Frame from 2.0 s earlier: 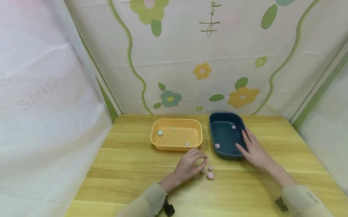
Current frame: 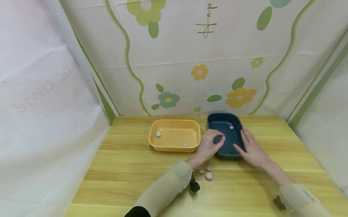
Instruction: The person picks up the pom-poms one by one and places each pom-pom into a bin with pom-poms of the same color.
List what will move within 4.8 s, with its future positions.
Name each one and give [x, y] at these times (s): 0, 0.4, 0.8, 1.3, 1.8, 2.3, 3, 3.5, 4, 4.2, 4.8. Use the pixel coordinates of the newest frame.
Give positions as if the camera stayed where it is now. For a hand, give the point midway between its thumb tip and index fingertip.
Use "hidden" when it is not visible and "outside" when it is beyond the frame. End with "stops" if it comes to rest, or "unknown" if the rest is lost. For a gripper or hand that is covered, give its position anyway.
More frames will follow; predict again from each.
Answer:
tiny pink pom-pom: [223, 138] [223, 141] [218, 151] hidden hidden hidden hidden hidden hidden hidden hidden
left hand: [226, 138] [227, 140] [226, 146] [221, 159] [213, 169] [206, 172] [205, 172] [205, 173] [204, 174] [204, 173] [206, 171]

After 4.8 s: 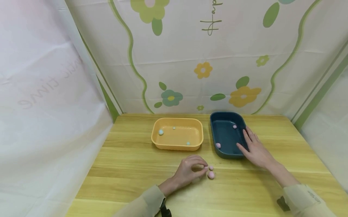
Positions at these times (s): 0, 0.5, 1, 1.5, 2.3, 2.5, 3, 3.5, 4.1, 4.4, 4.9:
small pink pom-pom: [207, 168] [210, 163] [223, 157] [228, 150] [224, 140] [222, 140] [224, 134] [235, 131] stops
left hand: [208, 170] [212, 165] [225, 159] [229, 152] [227, 141] [225, 140] [228, 136] [228, 135] [227, 141] [226, 150] [220, 165]

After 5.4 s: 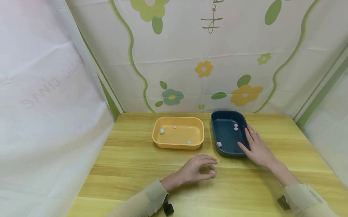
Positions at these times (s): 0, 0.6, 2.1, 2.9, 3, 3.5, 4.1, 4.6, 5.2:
large pink pom-pom: [213, 173] [212, 173] [214, 170] [216, 164] [217, 163] [221, 159] [224, 151] [225, 148] [227, 140]
left hand: [217, 171] [216, 176] [216, 174] [219, 167] [220, 166] [224, 162] [226, 154] [228, 150] [230, 142]

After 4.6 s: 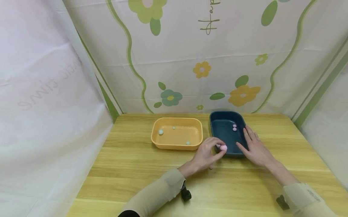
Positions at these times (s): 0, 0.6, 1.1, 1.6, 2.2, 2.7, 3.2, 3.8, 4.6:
large pink pom-pom: [223, 148] [225, 140] [226, 137] [226, 138] [241, 149] [241, 149] hidden hidden hidden
left hand: [226, 150] [228, 142] [229, 138] [230, 139] [229, 142] [223, 154] [216, 163] [214, 167] [214, 168]

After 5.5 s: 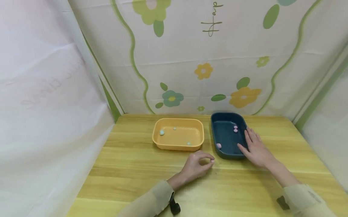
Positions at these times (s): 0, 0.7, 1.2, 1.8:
small pink pom-pom: [212, 160] [221, 147] [226, 140] [229, 135]
left hand: [215, 163] [224, 148] [230, 140] [232, 136]

